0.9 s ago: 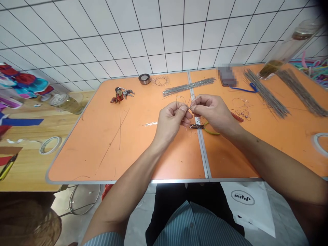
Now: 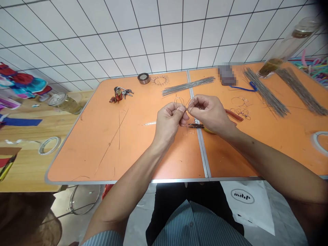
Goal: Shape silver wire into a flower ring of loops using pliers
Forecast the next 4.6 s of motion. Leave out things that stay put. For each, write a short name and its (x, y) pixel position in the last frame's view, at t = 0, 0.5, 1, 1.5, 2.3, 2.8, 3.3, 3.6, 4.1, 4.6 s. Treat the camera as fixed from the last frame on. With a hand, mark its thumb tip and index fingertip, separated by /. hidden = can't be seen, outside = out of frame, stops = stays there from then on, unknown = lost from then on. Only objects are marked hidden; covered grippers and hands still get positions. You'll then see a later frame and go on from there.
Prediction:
left hand: (187, 104)/(185, 113) (185, 101)/(183, 109) (186, 101)/(182, 109) (183, 102)/(179, 109) (184, 102)/(183, 106) (183, 101)/(184, 105) (184, 102)/(183, 106) (184, 103)/(183, 108) (185, 101)/(183, 107) (180, 99)/(179, 104)
right hand: (189, 111)/(191, 112) (189, 96)/(196, 105) (187, 106)/(190, 109) (185, 107)/(188, 109) (189, 108)/(189, 106) (187, 107)/(190, 106) (188, 109)/(191, 107) (189, 106)/(192, 107) (187, 108)/(192, 108) (183, 109)/(189, 109)

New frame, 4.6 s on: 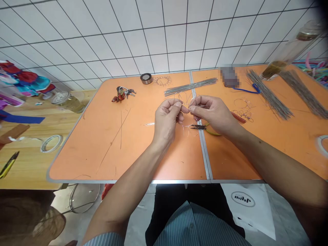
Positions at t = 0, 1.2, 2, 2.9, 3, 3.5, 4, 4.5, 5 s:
looped silver wire flower ring: (184, 104) (187, 107) (189, 108) (189, 108) (189, 108) (187, 105) (187, 108) (187, 110) (187, 112)
left hand: (183, 100)/(182, 104) (188, 113)/(186, 111) (188, 111)/(186, 107) (187, 110)/(185, 110) (187, 110)/(185, 109) (187, 101)/(184, 108) (187, 100)/(185, 106) (183, 104)/(183, 108) (186, 105)/(185, 105)

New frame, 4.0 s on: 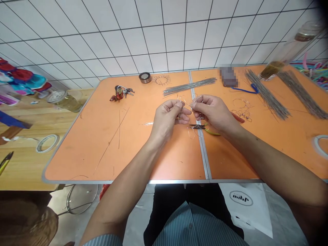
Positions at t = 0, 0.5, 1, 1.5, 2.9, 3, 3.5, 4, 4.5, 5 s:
looped silver wire flower ring: (187, 107) (186, 109) (186, 111) (186, 113) (189, 112) (189, 112) (183, 111) (165, 99) (142, 140) (161, 154)
short silver wire piece: (149, 124) (149, 124) (149, 124) (149, 124) (149, 124) (149, 124) (149, 124) (149, 124) (149, 124) (137, 130)
left hand: (186, 99)/(184, 106) (182, 104)/(182, 107) (185, 105)/(184, 104) (185, 105)/(183, 106) (185, 102)/(183, 104) (186, 102)/(183, 104) (182, 97)/(176, 104) (152, 85)/(150, 89) (134, 125)/(135, 127) (154, 138)/(153, 141)
right hand: (189, 107)/(195, 108) (189, 107)/(192, 106) (190, 107)/(193, 106) (188, 105)/(194, 108) (197, 92)/(202, 97) (197, 91)/(204, 96) (191, 96)/(197, 102) (184, 110)/(185, 109) (159, 121)/(160, 123) (166, 116)/(165, 119)

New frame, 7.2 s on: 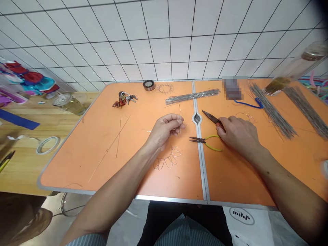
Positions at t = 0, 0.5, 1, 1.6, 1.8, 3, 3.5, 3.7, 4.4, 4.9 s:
short silver wire piece: (180, 123) (179, 116) (178, 113) (181, 114) (181, 114) (181, 112) (180, 113) (181, 113) (180, 116) (178, 115)
red-handled long-nose pliers: (219, 123) (227, 116) (206, 128) (203, 131) (203, 131) (204, 128) stops
left hand: (183, 122)/(182, 121) (179, 122)/(180, 119) (179, 116)/(179, 116) (184, 117)/(183, 117) (184, 118)/(183, 118) (181, 119)/(182, 116) (180, 119)/(182, 117) (181, 119)/(182, 117) (183, 118)/(181, 122) (180, 115)/(179, 118)
right hand: (221, 123)/(222, 125) (231, 113)/(224, 116) (202, 138)/(204, 137) (204, 137)/(202, 139) (204, 136)/(200, 137) (209, 133)/(201, 129) (210, 134)/(201, 128) (209, 135)/(202, 132) (211, 133)/(201, 127) (210, 130)/(202, 123)

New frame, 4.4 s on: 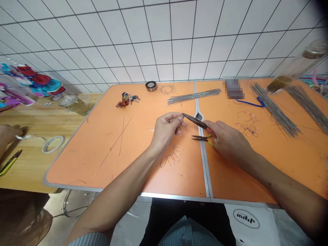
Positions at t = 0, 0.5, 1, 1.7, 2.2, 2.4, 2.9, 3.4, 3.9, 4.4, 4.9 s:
red-handled long-nose pliers: (206, 126) (206, 126) (204, 135) (204, 135) (205, 135) (205, 135) (205, 134) (206, 131) stops
left hand: (185, 116)/(183, 120) (183, 113)/(181, 116) (185, 114)/(183, 115) (185, 115)/(183, 117) (186, 114)/(183, 116) (186, 114)/(183, 117) (184, 117)/(183, 120) (182, 115)/(182, 117) (179, 112)/(182, 114) (182, 113)/(182, 116) (182, 113)/(183, 113)
right hand: (213, 131)/(203, 126) (212, 128)/(204, 122) (201, 141)/(207, 151) (202, 143)/(208, 154) (200, 140)/(201, 150) (198, 140)/(205, 151) (199, 140)/(210, 148) (202, 134)/(210, 142) (202, 133)/(213, 142) (204, 133)/(213, 139) (202, 134)/(212, 142)

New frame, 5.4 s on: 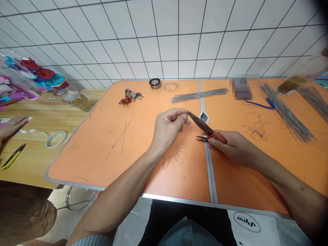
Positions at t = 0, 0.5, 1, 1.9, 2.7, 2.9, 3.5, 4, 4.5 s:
short silver wire piece: (187, 112) (188, 114) (186, 116) (190, 114) (189, 115) (190, 116) stops
red-handled long-nose pliers: (213, 134) (213, 134) (212, 134) (214, 131) (217, 125) (220, 124) stops
left hand: (189, 114)/(190, 115) (190, 116)/(190, 117) (190, 118)/(190, 121) (192, 115)/(188, 119) (195, 117)/(189, 123) (195, 120)/(189, 124) (194, 119)/(190, 125) (196, 117)/(190, 121) (197, 120)/(191, 122)
right hand: (207, 138)/(218, 148) (205, 140)/(215, 148) (206, 139)/(217, 147) (213, 134)/(213, 139) (224, 126)/(217, 115) (225, 125)/(219, 113) (224, 125)/(218, 115) (227, 125)/(219, 112) (227, 124)/(219, 113)

